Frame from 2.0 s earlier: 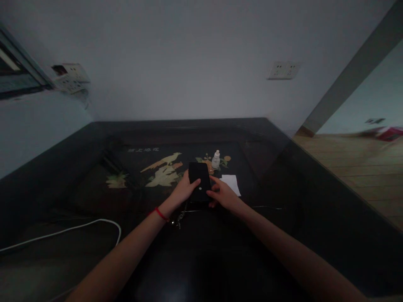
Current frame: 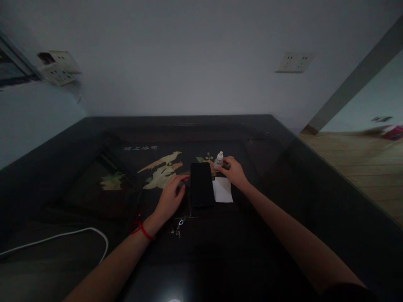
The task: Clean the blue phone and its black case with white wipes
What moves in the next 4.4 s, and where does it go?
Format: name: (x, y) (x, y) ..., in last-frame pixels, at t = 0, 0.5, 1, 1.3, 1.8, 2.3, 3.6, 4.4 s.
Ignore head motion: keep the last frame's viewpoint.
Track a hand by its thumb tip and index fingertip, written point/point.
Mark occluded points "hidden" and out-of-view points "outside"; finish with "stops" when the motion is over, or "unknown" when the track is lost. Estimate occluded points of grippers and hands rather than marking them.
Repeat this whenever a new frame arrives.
left hand: (183, 186)/(189, 177) (180, 181)/(180, 172) (153, 170)/(154, 175) (156, 173)/(155, 175) (189, 187)/(189, 176) (189, 189)/(189, 177) (189, 188)/(188, 171) (194, 189)/(192, 179)
right hand: (217, 167)/(218, 161) (227, 166)/(231, 160) (270, 170)/(282, 180) (261, 176)/(267, 181) (216, 187)/(215, 181) (216, 188)/(214, 185) (214, 189)/(210, 180) (212, 187)/(209, 186)

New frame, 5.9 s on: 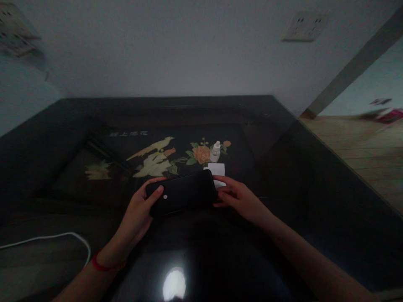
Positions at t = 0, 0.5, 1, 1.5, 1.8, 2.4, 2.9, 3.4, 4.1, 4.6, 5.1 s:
blue smartphone: (181, 192) (179, 195) (179, 196) (178, 194) (176, 196) (177, 199) (180, 204) (179, 207) (180, 205) (180, 200) (182, 193)
black phone case with charm: (181, 193) (179, 194) (179, 195) (178, 193) (176, 194) (177, 198) (180, 202) (179, 204) (180, 202) (180, 192) (178, 184)
left hand: (167, 186)/(164, 180) (164, 190)/(159, 187) (163, 190)/(159, 187) (161, 190)/(155, 193) (159, 189)/(153, 190) (160, 186)/(155, 188) (165, 192)/(162, 192) (162, 190)/(157, 193) (162, 189)/(158, 190) (159, 188)/(156, 190) (159, 195)/(175, 183)
right hand: (216, 195)/(207, 178) (217, 202)/(207, 182) (218, 201)/(209, 180) (218, 204)/(209, 184) (214, 209)/(206, 186) (217, 207)/(203, 184) (219, 205)/(205, 194) (218, 210)/(203, 198) (215, 208)/(203, 196) (218, 194)/(213, 185) (213, 181)/(207, 166)

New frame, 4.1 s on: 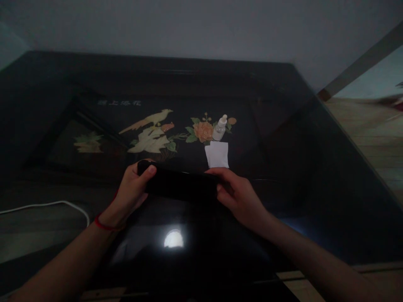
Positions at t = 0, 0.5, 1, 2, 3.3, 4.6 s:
blue smartphone: (178, 185) (178, 179) (181, 172) (168, 173) (180, 177) (174, 168)
black phone case with charm: (178, 181) (178, 171) (177, 162) (162, 162) (160, 174) (140, 173)
left hand: (158, 166)/(154, 167) (155, 166)/(152, 167) (154, 173)/(173, 161) (126, 198)/(152, 171) (162, 233)/(168, 200) (145, 230)/(150, 195)
right hand: (217, 189)/(204, 176) (221, 175)/(216, 165) (216, 160)/(211, 144) (199, 142)/(196, 138) (178, 161)/(194, 123) (172, 151)/(183, 126)

